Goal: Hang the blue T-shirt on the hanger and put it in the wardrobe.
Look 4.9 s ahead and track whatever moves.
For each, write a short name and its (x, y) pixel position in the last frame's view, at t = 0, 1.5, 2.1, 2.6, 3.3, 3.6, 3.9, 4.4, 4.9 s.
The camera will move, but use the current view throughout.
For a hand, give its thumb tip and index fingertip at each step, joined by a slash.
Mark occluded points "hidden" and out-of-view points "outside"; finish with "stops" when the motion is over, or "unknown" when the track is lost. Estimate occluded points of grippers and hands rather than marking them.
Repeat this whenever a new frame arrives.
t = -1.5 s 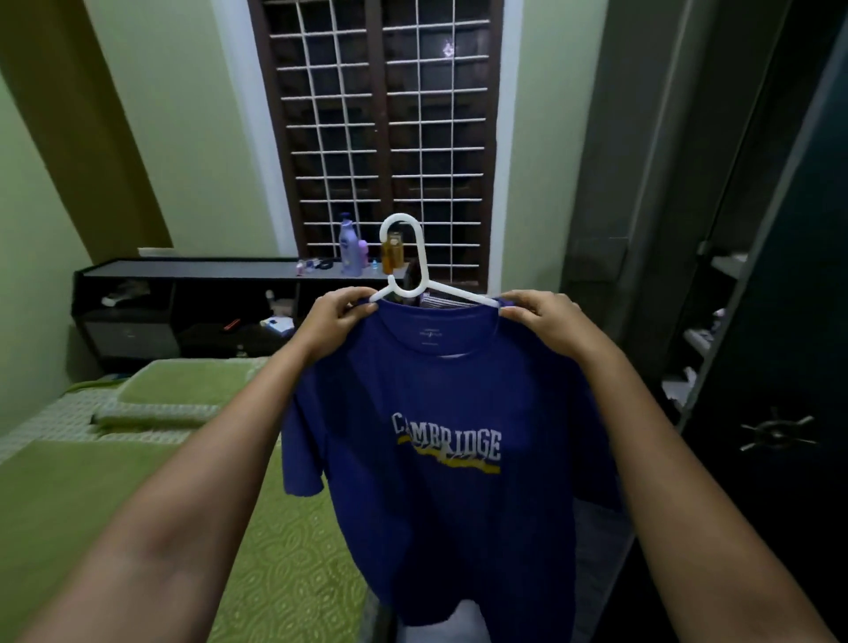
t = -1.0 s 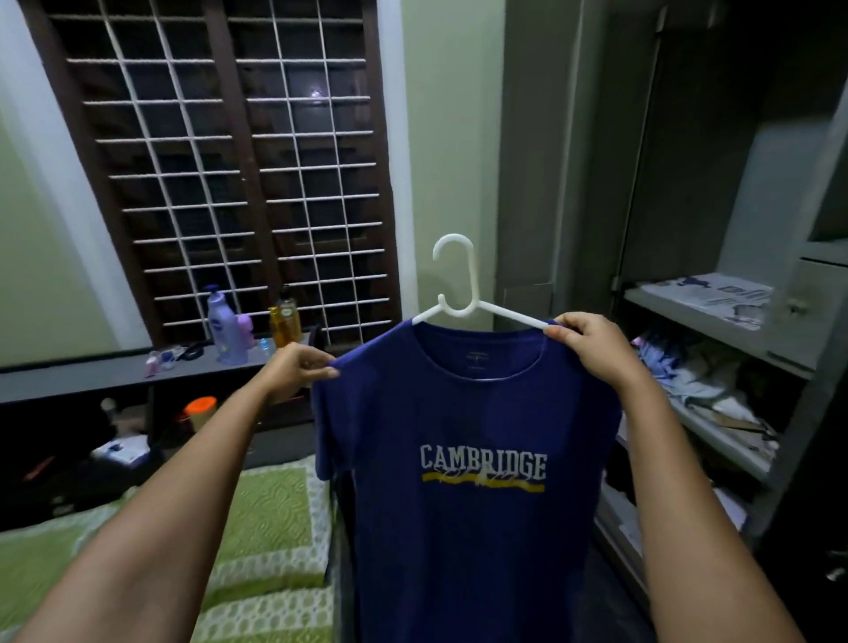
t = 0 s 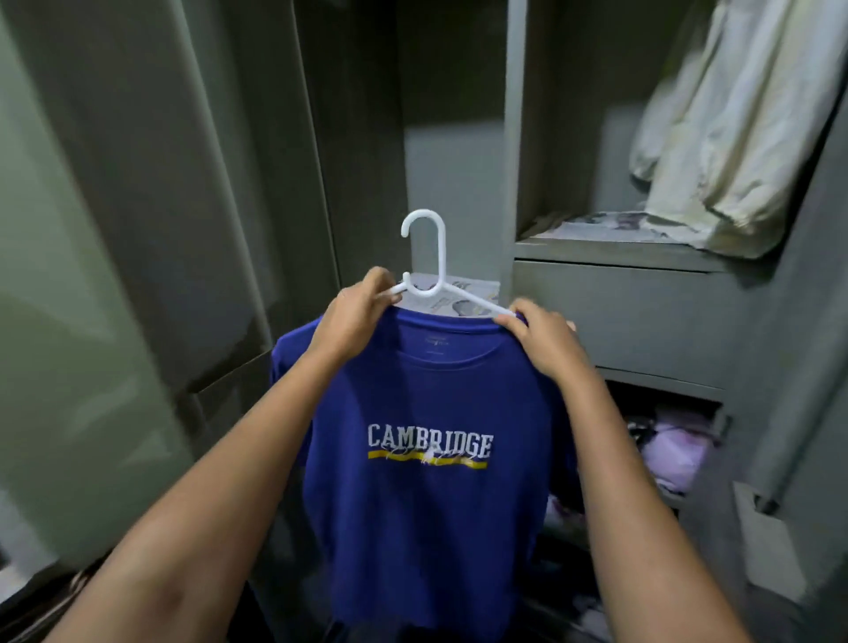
blue Cambridge T-shirt: (427, 467) (687, 94) (698, 97) (653, 96) (664, 92) (657, 91) (614, 87) (503, 98) (503, 98)
white plastic hanger: (440, 285) outside outside outside outside outside outside outside hidden
left hand: (398, 288)/(388, 294) outside outside (552, 112)/(531, 55) (550, 122)/(531, 69) (548, 124)/(532, 71) (541, 152)/(519, 105) (495, 210)/(500, 204) (605, 373)/(668, 375)
right hand: (503, 310)/(514, 323) outside outside (590, 226)/(598, 213) (603, 224)/(621, 229) (581, 215)/(610, 214) (583, 201)/(608, 203) (590, 248)/(626, 264) outside

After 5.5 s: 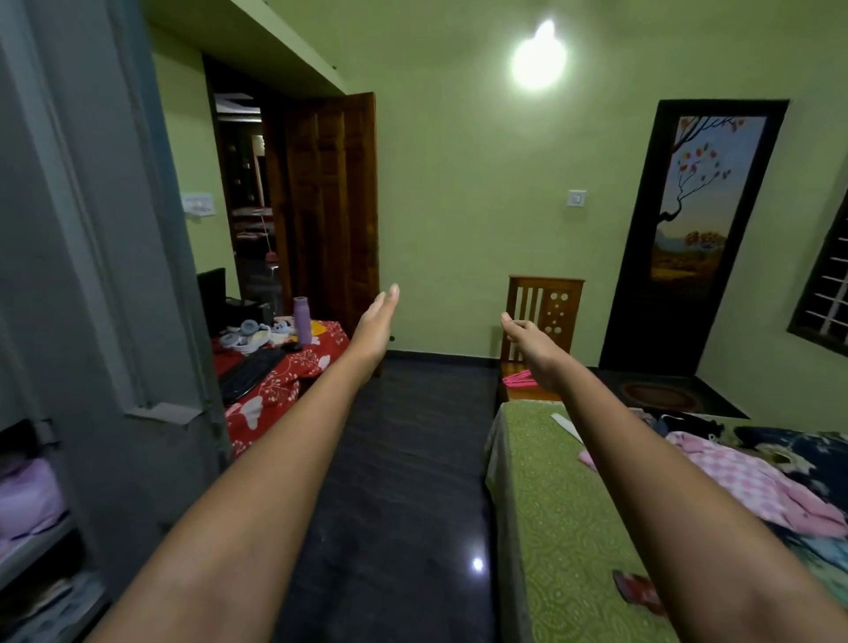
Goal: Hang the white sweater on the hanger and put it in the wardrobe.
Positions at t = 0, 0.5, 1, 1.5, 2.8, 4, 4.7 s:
white ribbed sweater: (567, 426) (567, 426) (567, 426) (567, 426) (567, 426) (653, 461) (644, 355)
left hand: (396, 285)/(387, 289) (403, 230)/(399, 237) (433, 226)/(429, 232) (493, 225)/(493, 229) (634, 265)/(643, 276) (642, 459)/(670, 456) (670, 377)/(668, 382)
right hand: (500, 314)/(508, 325) (478, 260)/(489, 269) (482, 239)/(491, 246) (532, 234)/(543, 241) (660, 303)/(672, 324) (662, 497)/(661, 504) (698, 360)/(692, 357)

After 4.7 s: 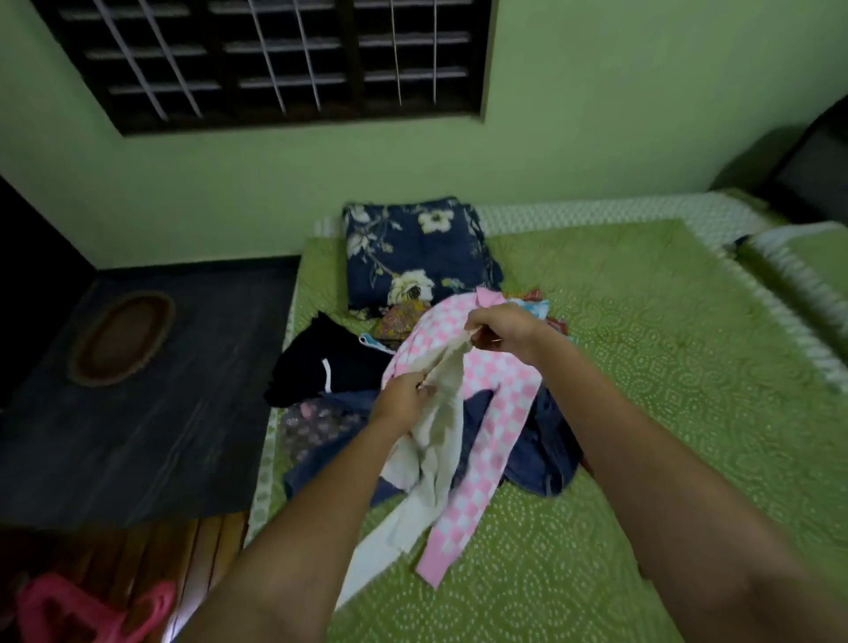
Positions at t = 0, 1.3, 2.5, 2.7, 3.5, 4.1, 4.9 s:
white ribbed sweater: (431, 431) (413, 402) (397, 425) (397, 432) (394, 632) (401, 591) (403, 517)
left hand: (430, 383)/(429, 389) (424, 326)/(390, 328) (395, 297)/(367, 328) (377, 403)/(363, 353) outside (199, 599)/(173, 638) outside
right hand: (467, 324)/(471, 332) (442, 185)/(463, 209) (452, 372)/(447, 367) (470, 333)/(463, 354) outside (486, 508)/(501, 489) (185, 581)/(184, 596)

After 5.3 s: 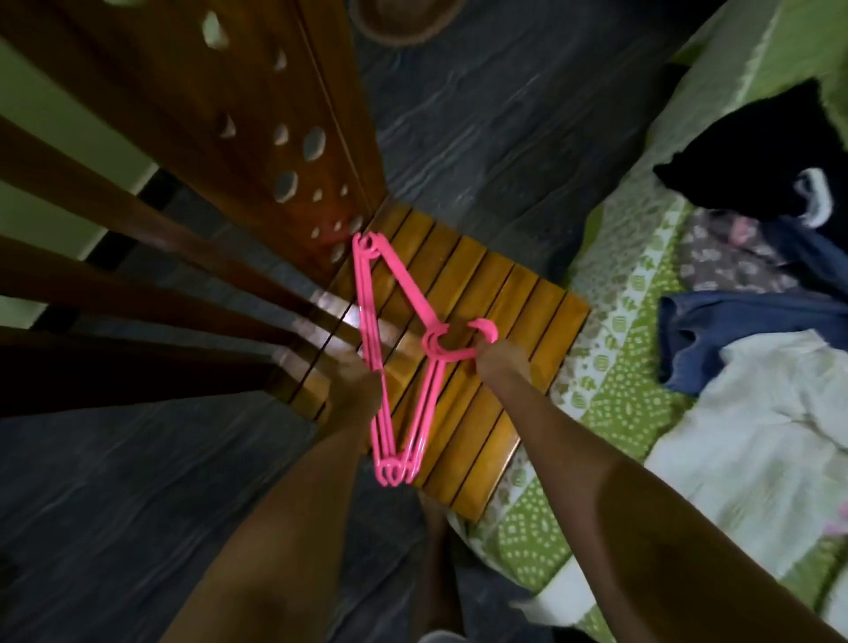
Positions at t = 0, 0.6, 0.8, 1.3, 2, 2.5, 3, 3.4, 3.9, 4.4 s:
white ribbed sweater: (768, 444) (768, 444) (768, 444) (747, 462) (774, 463) (740, 462) (751, 461) (785, 479) outside outside
pink plastic hanger: (472, 364) (480, 347) (659, 366) outside outside outside outside outside outside hidden

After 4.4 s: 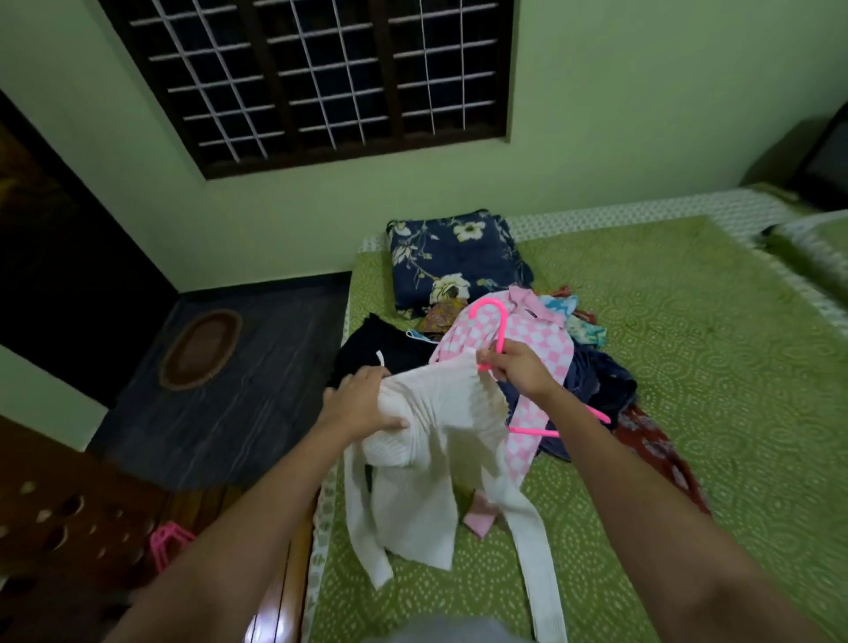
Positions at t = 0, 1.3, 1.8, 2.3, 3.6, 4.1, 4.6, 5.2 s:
white ribbed sweater: (427, 451) (403, 398) (403, 402) (410, 398) (487, 385) (491, 399) (487, 396) (532, 393)
pink plastic hanger: (496, 365) (494, 325) (493, 302) (494, 266) (507, 290) (519, 314) (526, 350) (593, 271)
left hand: (403, 414)/(387, 377) (391, 284)/(379, 310) (434, 293)/(425, 304) (431, 260)/(418, 279) (433, 297)/(427, 300) (443, 317)/(430, 317) (456, 335)/(450, 332) (501, 265)/(507, 263)
right hand: (484, 351)/(486, 366) (486, 306)/(501, 323) (483, 290)/(513, 271) (439, 375)/(449, 376) (653, 390)/(678, 387) (653, 403)/(684, 398) (656, 395)/(701, 372) (759, 393)/(790, 363)

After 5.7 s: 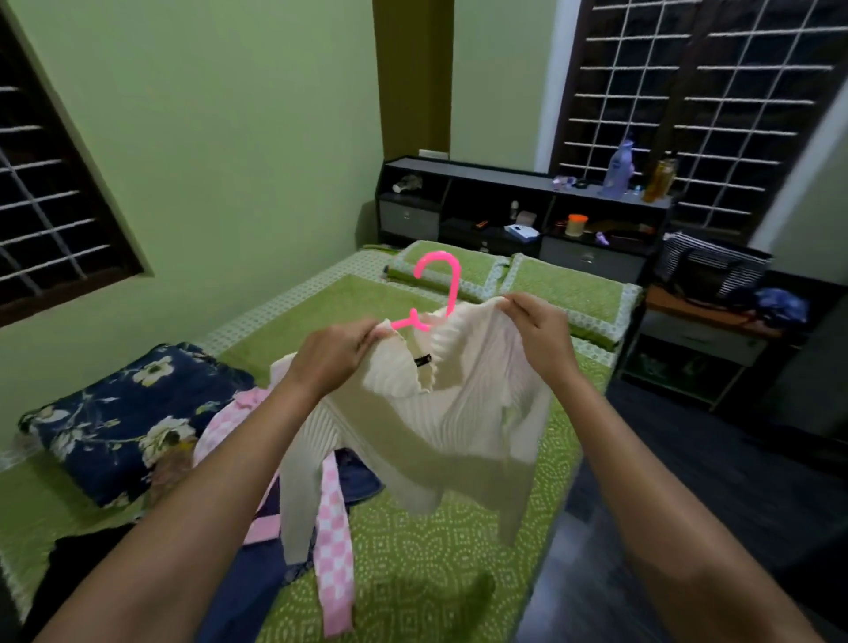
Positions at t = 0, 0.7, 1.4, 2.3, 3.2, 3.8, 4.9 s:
white ribbed sweater: (427, 414) (686, 350) (778, 282) outside outside outside hidden
pink plastic hanger: (437, 316) (713, 253) (826, 194) outside outside outside hidden
left hand: (386, 324)/(377, 322) (671, 242)/(656, 255) (746, 199)/(722, 210) outside outside outside outside
right hand: (506, 307)/(501, 307) (798, 281)/(798, 299) outside outside outside outside unknown

